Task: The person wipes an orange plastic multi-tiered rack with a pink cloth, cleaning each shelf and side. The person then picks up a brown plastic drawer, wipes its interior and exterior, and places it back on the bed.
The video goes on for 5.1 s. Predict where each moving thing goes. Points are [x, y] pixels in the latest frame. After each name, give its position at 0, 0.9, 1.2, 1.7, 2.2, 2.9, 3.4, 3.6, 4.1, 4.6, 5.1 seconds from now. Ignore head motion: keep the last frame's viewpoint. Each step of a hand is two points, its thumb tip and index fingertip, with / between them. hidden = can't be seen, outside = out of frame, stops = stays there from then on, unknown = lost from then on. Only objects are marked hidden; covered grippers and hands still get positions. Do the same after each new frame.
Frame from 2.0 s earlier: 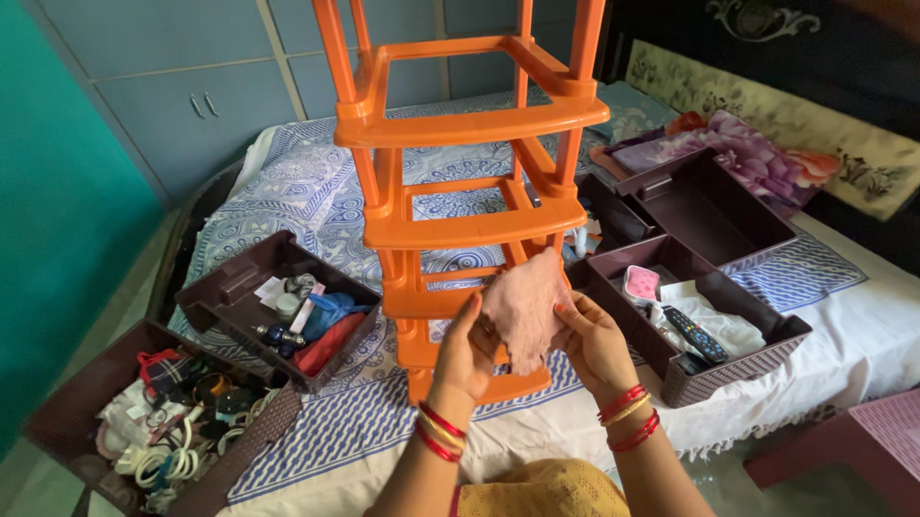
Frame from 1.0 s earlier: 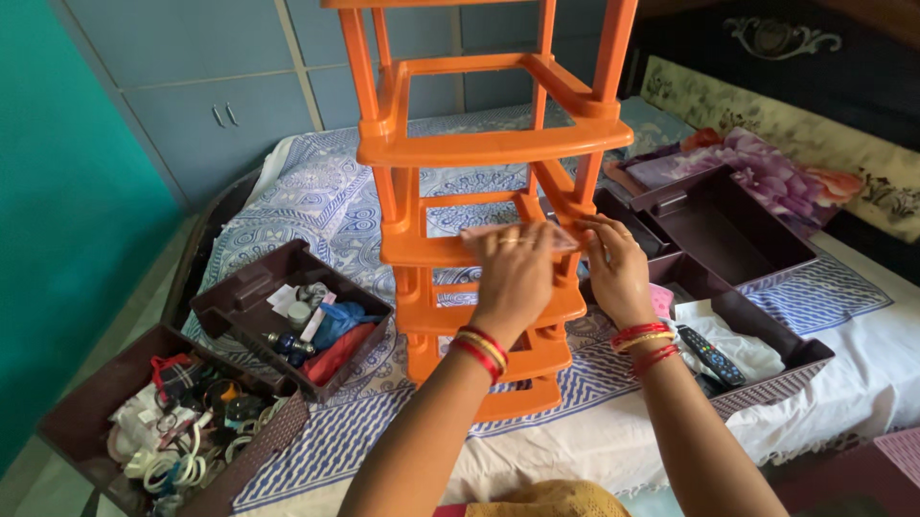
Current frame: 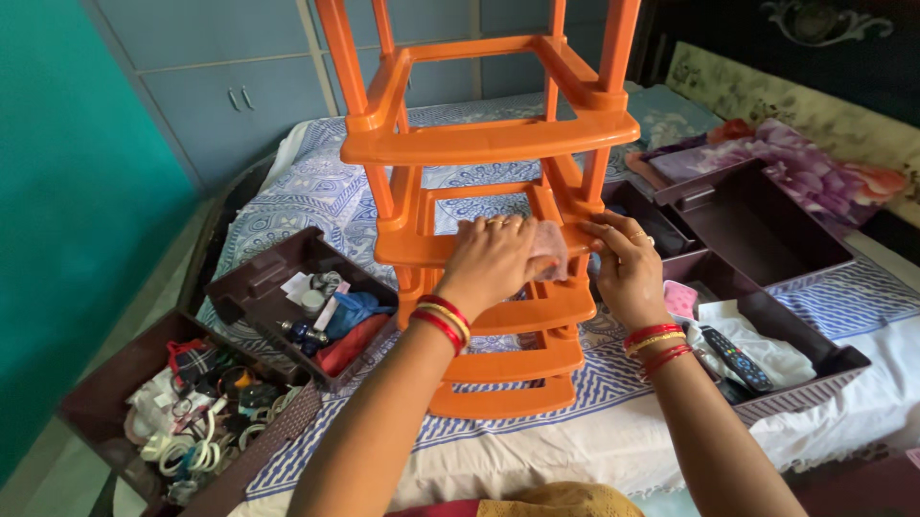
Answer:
pink cloth: [543, 247] [483, 229] [559, 220] [377, 244] [461, 311] [496, 311] [466, 315] [468, 300] [456, 308] hidden hidden
orange plastic tiered rack: [492, 223] [501, 218] [501, 219] [500, 217] [502, 220] [501, 222] [494, 220] [499, 225] [507, 217] [512, 205] [507, 197]
left hand: [557, 260]/[529, 224] [512, 261]/[499, 223] [577, 246]/[572, 220] [395, 282]/[384, 241] [497, 320]/[490, 305] [526, 337]/[536, 336] [461, 286]/[471, 289] [440, 273]/[467, 278] [419, 282]/[391, 264] [427, 284]/[395, 250] [423, 284]/[397, 251]
right hand: [602, 238]/[584, 223] [606, 230]/[593, 218] [612, 234]/[599, 221] [613, 228]/[601, 218] [612, 227]/[598, 218] [610, 233]/[596, 221] [495, 330]/[489, 294] [464, 324]/[473, 280] [463, 313]/[455, 298] [438, 240]/[444, 232] [416, 211]/[420, 204]

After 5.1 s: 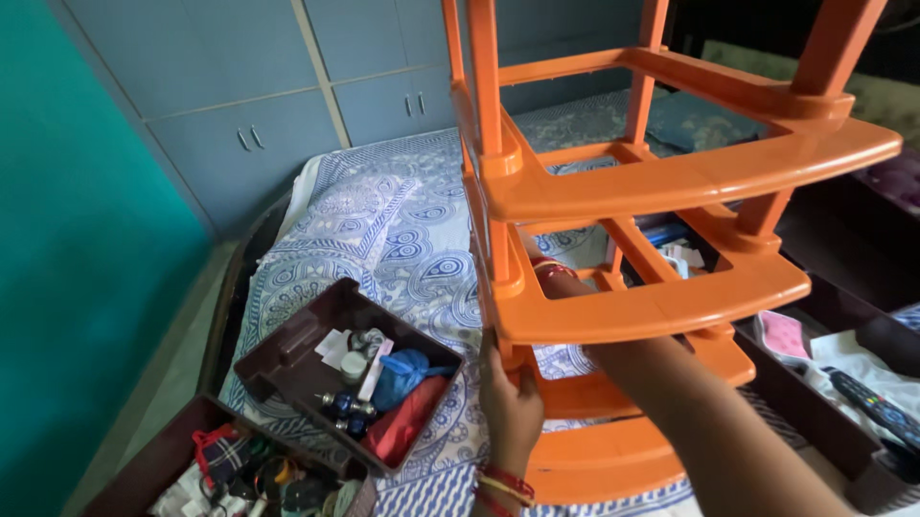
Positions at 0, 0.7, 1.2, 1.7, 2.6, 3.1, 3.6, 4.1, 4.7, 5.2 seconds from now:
pink cloth: hidden [621, 415] hidden hidden [702, 364] [596, 406] [742, 385] [649, 429] [662, 355] [749, 307]
orange plastic tiered rack: [632, 258] [624, 282] [621, 281] [619, 265] [627, 287] [642, 279] [643, 284] [670, 308] [651, 288] [669, 307]
left hand: [524, 368]/[489, 329] [517, 359]/[506, 347] [520, 358]/[504, 344] [519, 350]/[506, 338] [520, 360]/[505, 346] [530, 354]/[515, 339] [529, 357]/[512, 343] [574, 398]/[526, 343] [578, 389]/[570, 327] [590, 401]/[575, 337]
right hand: [486, 267]/[489, 259] [632, 439]/[600, 430] [684, 343]/[665, 316] [600, 218]/[599, 203] [709, 394]/[683, 372] [601, 428]/[576, 395] [741, 413]/[726, 386] [676, 457]/[641, 420] [647, 387]/[627, 356] [732, 313]/[726, 308]

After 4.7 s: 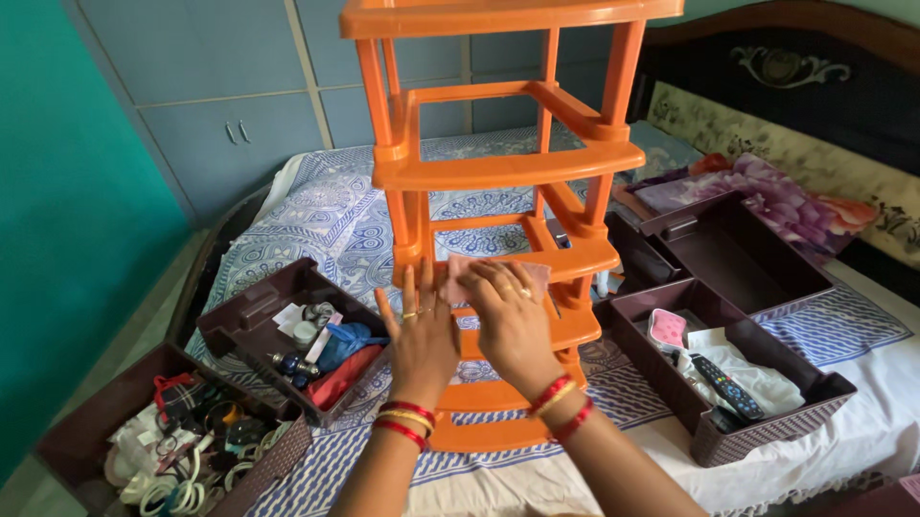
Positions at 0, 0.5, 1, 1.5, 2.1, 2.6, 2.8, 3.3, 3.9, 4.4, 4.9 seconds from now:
pink cloth: [492, 277] [563, 255] [457, 269] [432, 277] [556, 284] [609, 274] [654, 261] [565, 185] [598, 162] [644, 130] [447, 177]
orange plastic tiered rack: [503, 241] [507, 251] [499, 259] [492, 260] [517, 253] [494, 248] [500, 247] [500, 236] [501, 238] [507, 245] [507, 250]
left hand: [452, 314]/[446, 266] [454, 318]/[443, 268] [409, 313]/[355, 255] [388, 302]/[357, 244] [460, 289]/[440, 272] [546, 271]/[506, 263] [554, 278]/[514, 271] [551, 291]/[509, 272] [551, 279]/[510, 266] [559, 282]/[516, 276] [560, 290]/[522, 270]
right hand: [482, 300]/[468, 276] [550, 258]/[552, 257] [419, 308]/[409, 293] [410, 311]/[395, 293] [564, 305]/[540, 272] [626, 286]/[616, 265] [668, 256]/[662, 250] [582, 188]/[573, 184] [593, 201]/[587, 197] [673, 147]/[677, 145] [406, 199]/[396, 181]

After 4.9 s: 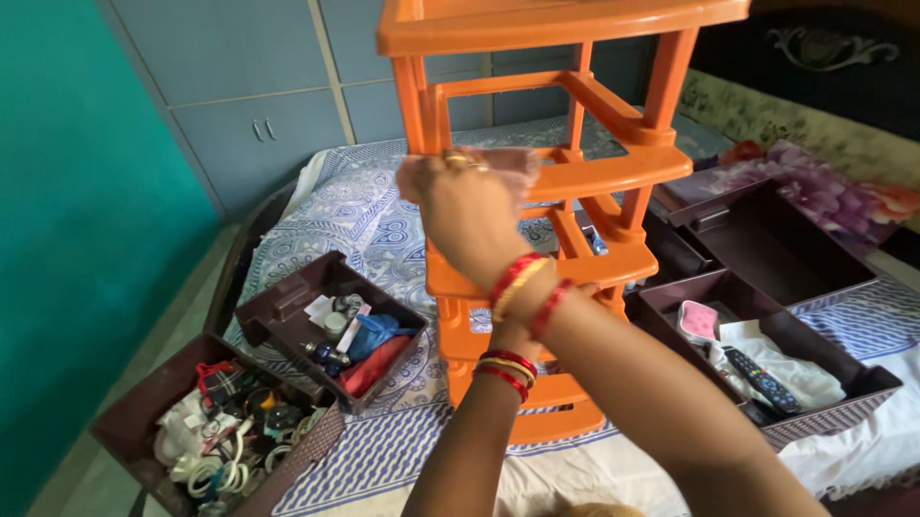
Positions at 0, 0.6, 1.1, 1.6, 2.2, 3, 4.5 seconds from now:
pink cloth: [482, 169] [672, 163] [551, 134] [499, 143] [442, 154] [605, 130] [473, 180]
left hand: [595, 281]/[556, 262] [601, 296]/[551, 260] [557, 310]/[509, 275] [562, 318]/[512, 271] [560, 304]/[512, 276] [569, 323]/[519, 285] [534, 283]/[515, 268]
right hand: [441, 191]/[431, 173] [678, 190]/[653, 161] [546, 142]/[566, 126] [440, 124]/[434, 124] [450, 156]/[444, 154] [612, 137]/[622, 133] [473, 211]/[458, 183]

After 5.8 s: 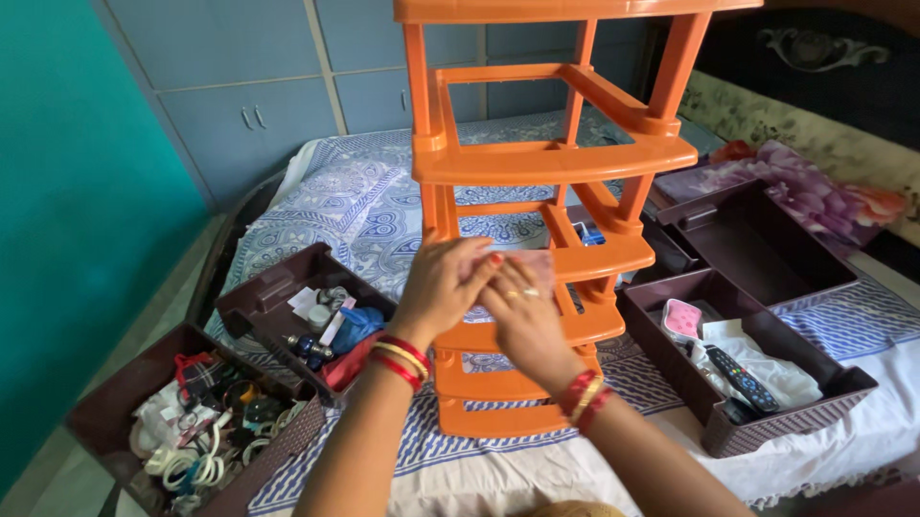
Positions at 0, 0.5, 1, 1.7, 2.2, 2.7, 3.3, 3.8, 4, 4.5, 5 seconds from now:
pink cloth: [517, 269] [601, 304] [486, 333] [585, 375] [488, 383] [546, 377] [581, 388] [803, 459] [809, 454] [792, 320] hidden
orange plastic tiered rack: [535, 237] [543, 240] [537, 240] [539, 237] [537, 240] [533, 238] [525, 236] [512, 239] stops
left hand: [496, 254]/[484, 240] [505, 241]/[488, 264] [518, 276]/[491, 258] [527, 279]/[494, 256] [525, 281]/[494, 257] [529, 281]/[495, 259] [519, 280]/[495, 247] [535, 409]/[528, 383] [555, 416]/[549, 393] [652, 449]/[648, 419] [638, 475]/[639, 437]
right hand: [502, 310]/[480, 281] [614, 329]/[611, 300] [467, 364]/[453, 335] [584, 390]/[580, 364] [495, 406]/[475, 380] [560, 403]/[546, 378] [589, 407]/[568, 394] [818, 446]/[814, 440] [839, 436]/[832, 432] [820, 299]/[817, 310] [783, 304]/[789, 311]

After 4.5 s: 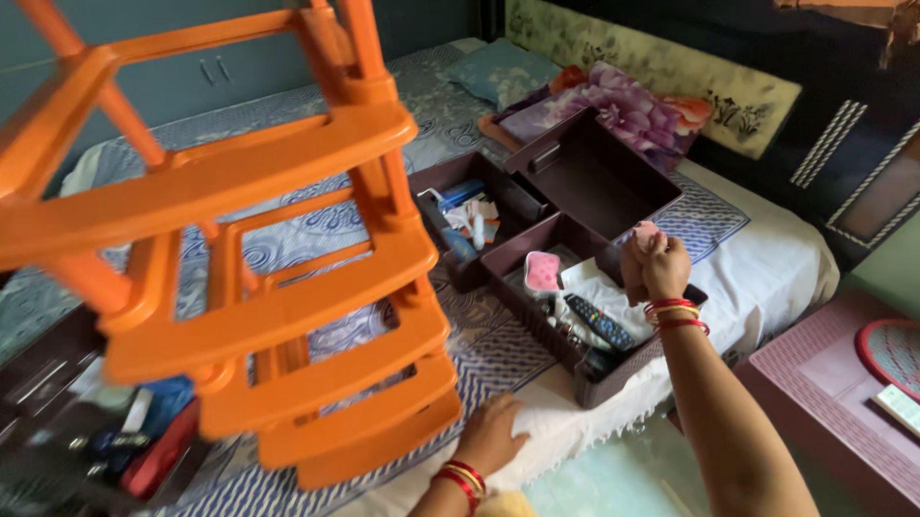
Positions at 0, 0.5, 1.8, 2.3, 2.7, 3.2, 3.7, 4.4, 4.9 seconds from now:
pink cloth: [638, 258] hidden [805, 451] outside outside [817, 399] [537, 372] [523, 376] [509, 391]
empty brown plastic drawer: [592, 175] [603, 187] [602, 467] outside outside [677, 436] [662, 485] [647, 490] [642, 476]
left hand: [525, 436]/[518, 404] [528, 451]/[525, 410] [471, 505]/[471, 446] outside/[674, 449] outside/[726, 482] [552, 481]/[541, 428] [501, 475]/[504, 427] [499, 497]/[498, 429] [485, 491]/[492, 430]
right hand: [658, 233]/[659, 242] [634, 237]/[641, 242] [766, 443]/[759, 444] outside outside [817, 403]/[844, 382] [545, 407]/[533, 374] [526, 411]/[518, 379] [510, 413]/[509, 393]

